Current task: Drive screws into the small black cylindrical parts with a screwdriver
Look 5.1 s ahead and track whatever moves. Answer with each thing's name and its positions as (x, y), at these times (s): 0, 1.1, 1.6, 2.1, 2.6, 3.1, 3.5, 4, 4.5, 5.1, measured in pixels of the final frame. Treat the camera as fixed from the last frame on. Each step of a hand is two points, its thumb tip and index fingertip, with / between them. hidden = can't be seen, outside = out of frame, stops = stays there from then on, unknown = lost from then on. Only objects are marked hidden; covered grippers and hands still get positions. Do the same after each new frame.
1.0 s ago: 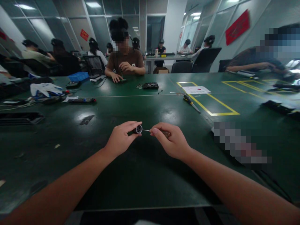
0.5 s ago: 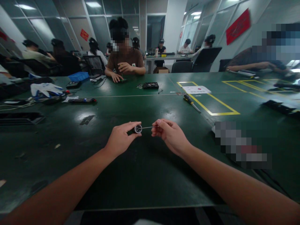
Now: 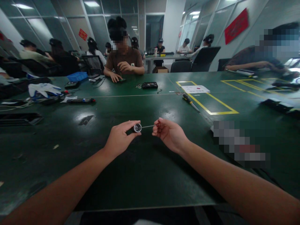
left hand: (139, 132)/(141, 121) (138, 131)/(137, 122) (138, 129)/(137, 120) (134, 128)/(136, 119) (136, 131)/(136, 123) stops
right hand: (159, 118)/(156, 123) (156, 122)/(154, 124) (159, 116)/(157, 122) (158, 117)/(155, 119) (155, 121)/(152, 121) (153, 123)/(152, 123) (153, 125)/(152, 124) (153, 126)/(151, 125) (156, 118)/(155, 121) (158, 118)/(156, 120)

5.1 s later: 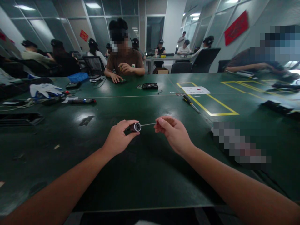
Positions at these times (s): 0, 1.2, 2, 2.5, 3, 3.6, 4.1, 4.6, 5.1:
small screwdriver: (156, 124) (156, 127) (155, 128) (155, 129) (155, 128) (155, 128) (154, 129) stops
left hand: (137, 132)/(138, 122) (138, 132)/(141, 123) (138, 132)/(140, 122) (138, 132)/(140, 122) (139, 132)/(141, 123) (136, 130)/(140, 122) (138, 135)/(139, 130) stops
right hand: (158, 119)/(156, 121) (153, 126)/(152, 127) (153, 129)/(151, 128) (153, 129)/(151, 128) (152, 129)/(150, 128) (151, 128)/(150, 127) (151, 129)/(148, 129) (150, 129)/(148, 128) (154, 124)/(153, 125)

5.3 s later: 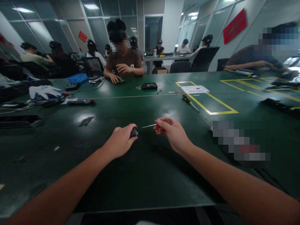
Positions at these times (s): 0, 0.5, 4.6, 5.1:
small screwdriver: (156, 125) (152, 130) (155, 126) (155, 126)
right hand: (156, 121)/(156, 122) (149, 131)/(147, 130) (153, 124)/(152, 125) (153, 123)/(152, 124)

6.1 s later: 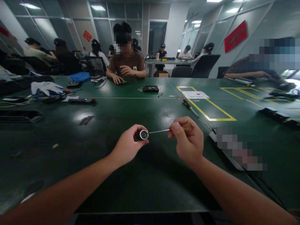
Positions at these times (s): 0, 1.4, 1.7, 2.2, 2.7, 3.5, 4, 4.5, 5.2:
small screwdriver: (171, 130) (163, 133) (162, 133) (159, 133) (158, 132) (159, 133) (158, 133) (163, 129) (164, 130)
black cylindrical part with silver rim: (142, 135) (144, 139) (144, 140) (142, 138) (143, 142) (142, 139) (140, 136) (137, 137) (144, 138)
left hand: (147, 141)/(147, 131) (146, 143)/(151, 132) (146, 144)/(151, 133) (145, 143)/(149, 131) (143, 144)/(152, 136) (144, 143)/(149, 133) (142, 140)/(146, 130) (137, 140)/(143, 133) (148, 139)/(147, 138)
right hand: (173, 122)/(172, 128) (159, 128)/(160, 133) (159, 127)/(161, 133) (156, 130)/(158, 134) (152, 130)/(154, 134) (154, 131)/(156, 134) (154, 132)/(156, 134) (160, 125)/(161, 129) (162, 125)/(164, 129)

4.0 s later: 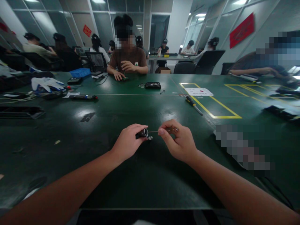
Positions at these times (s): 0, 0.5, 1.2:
small screwdriver: (163, 131) (167, 126) (169, 127)
left hand: (146, 137)/(149, 128) (139, 137)/(146, 130) (151, 136)/(150, 135)
right hand: (159, 129)/(161, 131) (164, 122)/(166, 126) (167, 122)/(168, 126)

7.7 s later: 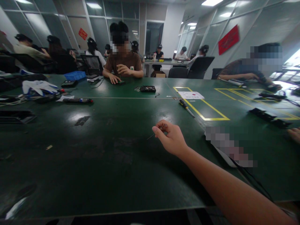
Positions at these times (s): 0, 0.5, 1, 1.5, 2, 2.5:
small screwdriver: (157, 133) (157, 133) (158, 129) (169, 118) (162, 130) (158, 130)
black cylindrical part with silver rim: hidden hidden hidden (148, 132) (142, 134) (142, 134)
right hand: (153, 127)/(156, 131) (153, 127)/(155, 132) (157, 124)/(159, 128) (170, 116)/(172, 116) (161, 127)/(161, 127) (156, 129)/(156, 128)

